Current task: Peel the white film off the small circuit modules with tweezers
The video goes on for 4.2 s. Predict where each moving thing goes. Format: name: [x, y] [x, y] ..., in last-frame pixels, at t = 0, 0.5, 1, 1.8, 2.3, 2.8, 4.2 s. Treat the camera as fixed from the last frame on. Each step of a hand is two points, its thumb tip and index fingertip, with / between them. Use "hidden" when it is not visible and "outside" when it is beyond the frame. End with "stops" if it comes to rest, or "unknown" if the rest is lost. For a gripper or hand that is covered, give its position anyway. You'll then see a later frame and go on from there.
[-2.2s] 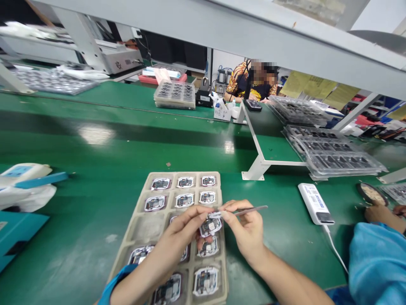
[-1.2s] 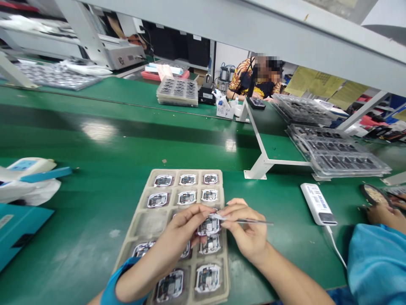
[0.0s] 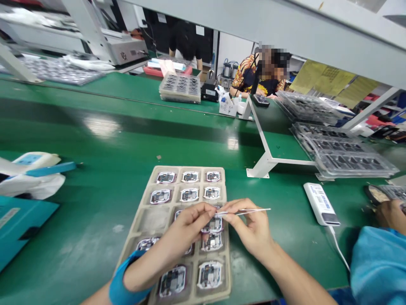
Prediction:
metal tweezers: [246, 211] [246, 211] [249, 210] [248, 213] [246, 213] [247, 214] [254, 205]
small white circuit module: [213, 224] [212, 223] [214, 219] [214, 219] [167, 228] [147, 217] [154, 220]
small white circuit module: [147, 246] [147, 246] [147, 246] [147, 246] [147, 246] [147, 246] [218, 212]
left hand: [224, 211]/[218, 218] [221, 211]/[216, 218] [220, 216]/[220, 213] [218, 223]/[219, 211] [181, 226]/[176, 219] [151, 210]/[156, 211] [221, 214]/[227, 200]
right hand: [224, 216]/[226, 217] [225, 215]/[227, 216] [227, 211]/[229, 212] [225, 213]/[226, 215] [227, 215]/[231, 214] [228, 216]/[230, 215] [232, 207]/[238, 204]

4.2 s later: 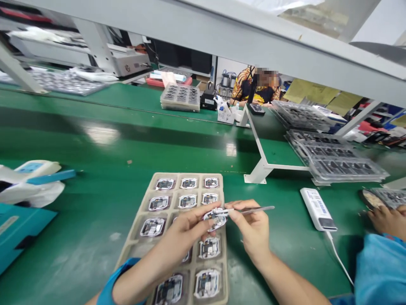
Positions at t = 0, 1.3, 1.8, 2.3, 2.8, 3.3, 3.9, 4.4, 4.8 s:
metal tweezers: [251, 210] [249, 218] [246, 221] [246, 215] [247, 214] [248, 217] [247, 220] [246, 216] [246, 219]
small white circuit module: [216, 218] [210, 228] [210, 228] [209, 228] [210, 225] [211, 224] [211, 223] [210, 229] [142, 257]
left hand: [218, 219]/[224, 205] [216, 216]/[221, 216] [218, 219]/[223, 221] [217, 217]/[222, 220] [215, 222]/[220, 218] [216, 219]/[219, 218] [211, 215]/[218, 212] [217, 240]/[217, 218] [147, 259]/[159, 236]
right hand: [229, 212]/[235, 210] [224, 221]/[228, 222] [222, 224]/[224, 223] [221, 220]/[225, 220] [222, 218]/[227, 217] [223, 218]/[227, 219] [222, 220]/[224, 221] [225, 219]/[228, 218] [228, 222]/[232, 220]

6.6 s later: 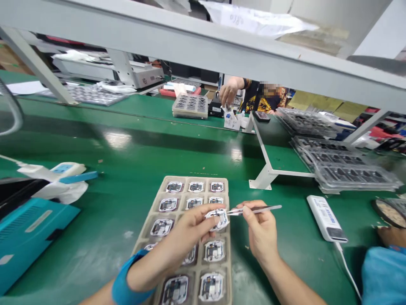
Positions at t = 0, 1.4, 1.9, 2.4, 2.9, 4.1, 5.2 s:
metal tweezers: [255, 209] [253, 226] [252, 219] [250, 217] [249, 215] [254, 216] [255, 225]
left hand: [225, 219]/[228, 209] [222, 214]/[223, 218] [223, 215]/[225, 219] [225, 217]/[225, 222] [223, 213]/[223, 220] [226, 220]/[227, 218] [223, 216]/[223, 215]
right hand: [243, 209]/[245, 208] [230, 225]/[230, 225] [232, 220]/[234, 221] [230, 218]/[232, 219] [229, 218]/[232, 217] [232, 217]/[236, 216] [231, 221]/[234, 223]

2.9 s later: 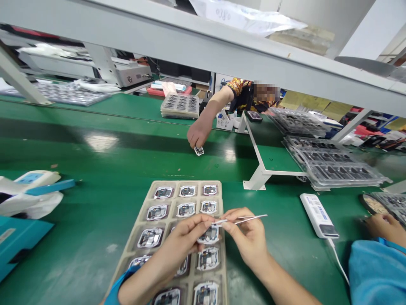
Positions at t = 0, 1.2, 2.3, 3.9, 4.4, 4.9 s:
metal tweezers: [243, 219] [248, 219] [250, 230] [238, 214] [241, 215] [242, 218]
small white circuit module: [199, 151] [199, 151] [199, 151] [199, 151] [174, 155] [192, 172]
left hand: [217, 219]/[217, 226] [219, 226]/[221, 223] [216, 222]/[217, 220] [133, 243]/[142, 229] [181, 155]/[178, 151] [197, 190]/[200, 168]

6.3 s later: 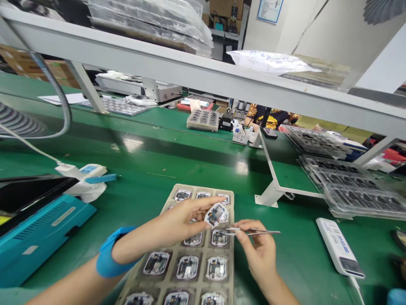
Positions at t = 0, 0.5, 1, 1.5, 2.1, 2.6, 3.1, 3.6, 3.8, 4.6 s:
left hand: [210, 224]/[227, 198] [213, 227]/[228, 199] [213, 226]/[215, 207] [209, 226]/[216, 211] [214, 226]/[213, 209] [215, 228]/[214, 215] [215, 226]/[213, 219] [208, 220]/[213, 212] stops

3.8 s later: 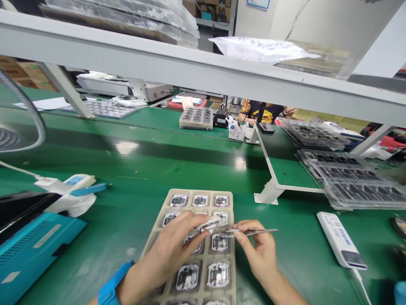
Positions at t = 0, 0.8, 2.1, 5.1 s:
metal tweezers: [251, 231] [251, 232] [248, 226] [260, 234]
small white circuit module: [149, 283] [149, 283] [149, 283] [219, 162]
small white circuit module: outside outside outside [215, 183]
small white circuit module: hidden hidden outside [211, 208]
small white circuit module: [209, 224] [207, 231] [178, 178] [178, 178]
clear plastic module tray: [188, 276] [188, 276] [191, 247] [236, 175]
beige compartment tray: [188, 261] [188, 261] [190, 253] [155, 157]
left hand: [203, 231]/[209, 222] [208, 236]/[207, 221] [154, 244]/[158, 239] [222, 160]/[218, 150]
right hand: [236, 232]/[236, 232] [237, 233]/[237, 233] [239, 225]/[234, 226] [271, 198]/[259, 208]

